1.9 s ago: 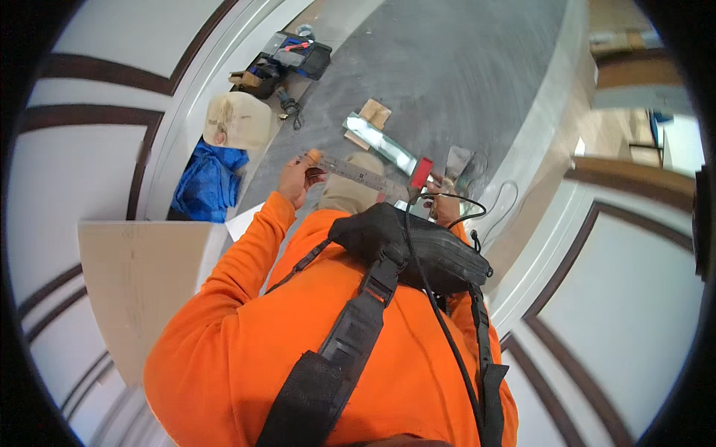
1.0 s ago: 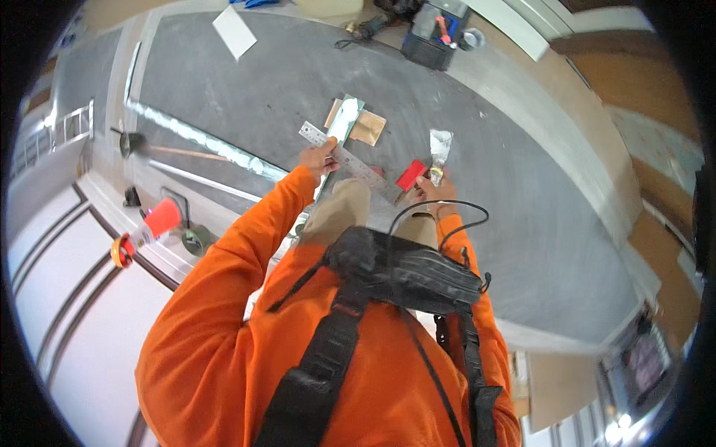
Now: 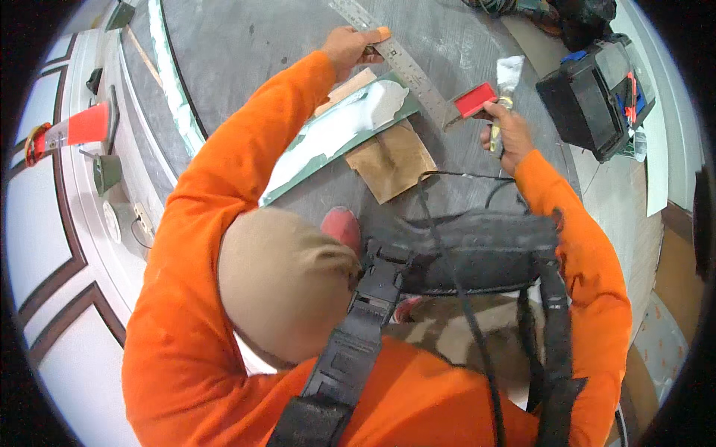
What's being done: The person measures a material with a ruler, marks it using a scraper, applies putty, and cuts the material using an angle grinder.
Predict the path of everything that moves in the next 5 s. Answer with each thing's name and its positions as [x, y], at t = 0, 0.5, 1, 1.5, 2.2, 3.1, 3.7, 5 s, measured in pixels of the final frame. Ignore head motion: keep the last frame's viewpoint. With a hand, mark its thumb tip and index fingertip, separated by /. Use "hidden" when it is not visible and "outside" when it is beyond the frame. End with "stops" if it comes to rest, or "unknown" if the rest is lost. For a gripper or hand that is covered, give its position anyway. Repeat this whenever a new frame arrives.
steel try square with red handle: [409, 74] [398, 89] [397, 89] [396, 87] [443, 173] [365, 164] [381, 212] [350, 156]
putty scraper with yellow handle: [503, 103] [473, 119] [471, 116] [468, 113] [512, 149] [485, 164] [438, 146] [424, 120]
left hand: [386, 33]/[382, 39] [384, 52]/[379, 59] [382, 51]/[379, 56] [382, 52]/[380, 57] [421, 168]/[422, 169] [380, 158]/[377, 170] [387, 189]/[387, 178] [352, 165]/[333, 160]
right hand: [489, 100]/[486, 105] [457, 118]/[454, 124] unknown

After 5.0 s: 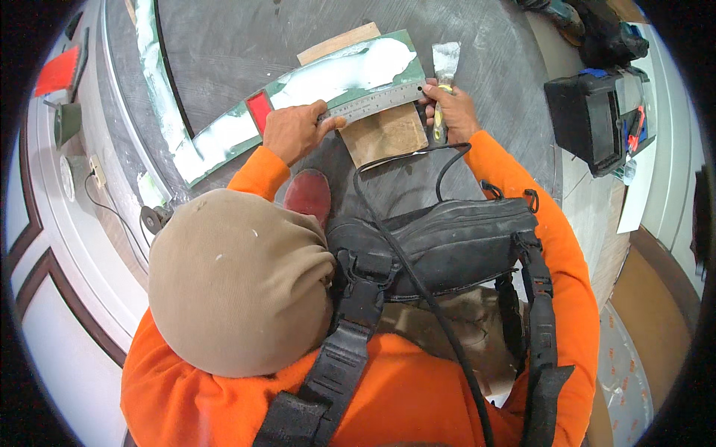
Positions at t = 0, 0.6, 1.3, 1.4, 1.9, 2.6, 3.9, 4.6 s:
steel try square with red handle: [341, 113] [345, 114] [347, 112] [347, 112] [348, 110] [400, 144] [348, 112] [345, 109]
putty scraper with yellow handle: [444, 87] [446, 86] [455, 84] [451, 94] [453, 97] [462, 96] stops
red and black utility knife: [638, 130] [638, 130] [638, 130] [638, 130] [638, 130] [638, 130] [468, 82] [449, 74]
left hand: [343, 123]/[319, 115] [346, 125]/[324, 118] [344, 122]/[323, 114] [343, 122]/[322, 115] [344, 119]/[322, 113] [376, 161]/[349, 156] [343, 125]/[319, 116] [343, 119]/[319, 115]
right hand: [426, 87]/[426, 84] [428, 88]/[428, 85] [444, 91]/[447, 90] [444, 104]/[447, 99] [448, 108]/[453, 101] [613, 155]/[612, 150] [454, 90]/[449, 84] [446, 85]/[455, 71]

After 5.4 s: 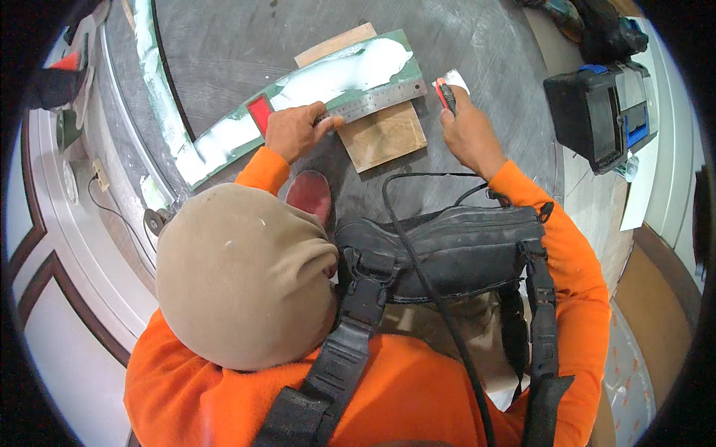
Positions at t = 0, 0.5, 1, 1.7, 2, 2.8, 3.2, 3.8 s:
steel try square with red handle: [342, 113] [342, 112] [343, 113] [343, 120] [345, 136] [350, 138] [338, 144] [318, 59]
red and black utility knife: [446, 97] [439, 101] [434, 95] [433, 92] [437, 100] [435, 94] [446, 113] [445, 59]
left hand: [341, 122]/[319, 118] [342, 122]/[318, 117] [342, 122]/[317, 119] [342, 130]/[321, 124] [343, 146]/[322, 137] [346, 146]/[325, 138] [329, 154]/[309, 147] [313, 65]/[292, 64]
right hand: [444, 112]/[452, 90] [440, 116]/[445, 96] [438, 111]/[443, 95] [437, 114]/[440, 96] [440, 120]/[444, 100] [437, 111]/[442, 92] [450, 131]/[452, 106] [442, 67]/[444, 46]

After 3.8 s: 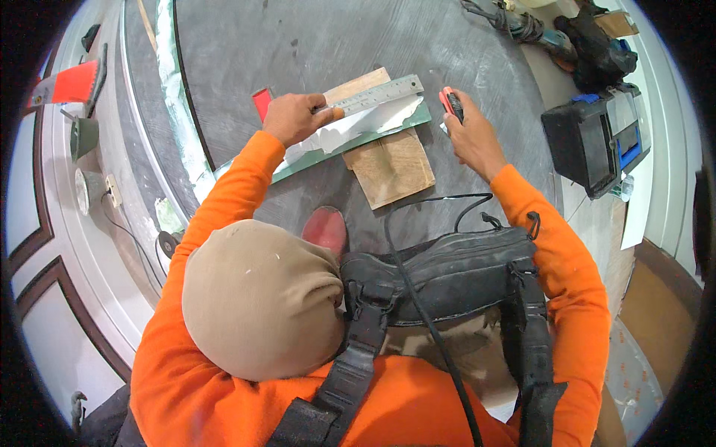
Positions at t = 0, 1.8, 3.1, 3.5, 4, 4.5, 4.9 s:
steel try square with red handle: [345, 107] [342, 107] [307, 59] [308, 60] [308, 60] [311, 64] [288, 53]
red and black utility knife: [453, 105] [426, 93] [423, 96] [424, 95] [419, 87] [515, 169] [517, 168]
left hand: [341, 112]/[321, 110] [339, 111]/[320, 109] [313, 67]/[297, 59] [349, 90]/[339, 88] [348, 92]/[342, 91] [315, 78]/[295, 67] [296, 44]/[289, 41]
right hand: [452, 117]/[453, 96] [429, 103]/[418, 77] [421, 108]/[419, 80] [422, 107]/[419, 79] [421, 100]/[416, 74] [513, 183]/[519, 164] [514, 180]/[520, 170]

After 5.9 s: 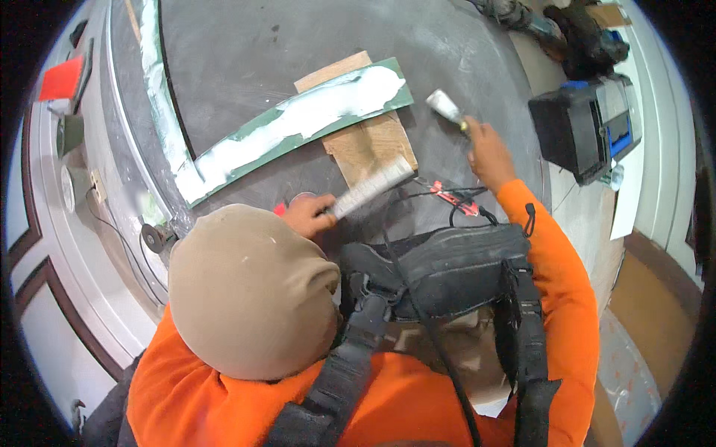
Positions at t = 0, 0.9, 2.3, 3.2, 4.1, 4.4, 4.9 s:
steel try square with red handle: [347, 203] [338, 201] [243, 205] [242, 205] [262, 215] [276, 212] [356, 248]
putty scraper with yellow handle: [459, 118] [391, 83] [290, 92] [287, 107] [319, 167] [320, 172] [441, 94]
left hand: [329, 215]/[333, 204] [302, 224]/[307, 211] [279, 225]/[287, 212] [282, 232]/[290, 218] [290, 268]/[300, 249] [307, 267]/[319, 249] [337, 262]/[338, 245]
right hand: [468, 142]/[470, 116] [340, 79]/[350, 77] [242, 82]/[224, 92] [242, 128]/[217, 122] [288, 193]/[275, 182] [315, 194]/[301, 183] [448, 122]/[436, 102]

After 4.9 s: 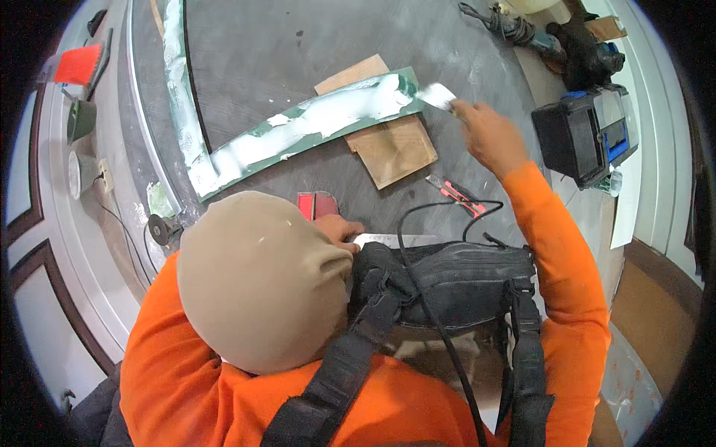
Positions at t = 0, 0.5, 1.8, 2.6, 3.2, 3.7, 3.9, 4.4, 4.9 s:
steel try square with red handle: [375, 240] [359, 238] [273, 223] [291, 254] [302, 256] [301, 257] [302, 256] [302, 257] [253, 229]
putty scraper with yellow handle: [451, 105] [374, 88] [224, 163] [264, 183] [280, 174] [231, 125] [234, 126] [221, 114] [187, 171]
left hand: [356, 253]/[355, 239] [348, 246]/[348, 236] [312, 264]/[319, 257] [284, 262]/[293, 254] [294, 266]/[298, 258] [294, 267]/[299, 259] [294, 264]/[298, 257] [293, 263]/[300, 256] [290, 274]/[297, 264]
right hand: [464, 119]/[453, 102] [395, 87]/[399, 87] [232, 144]/[220, 155] [276, 182]/[271, 176] [291, 177]/[284, 170] [243, 118]/[230, 115] [243, 106]/[228, 115] [233, 90]/[223, 100] [197, 153]/[191, 157]

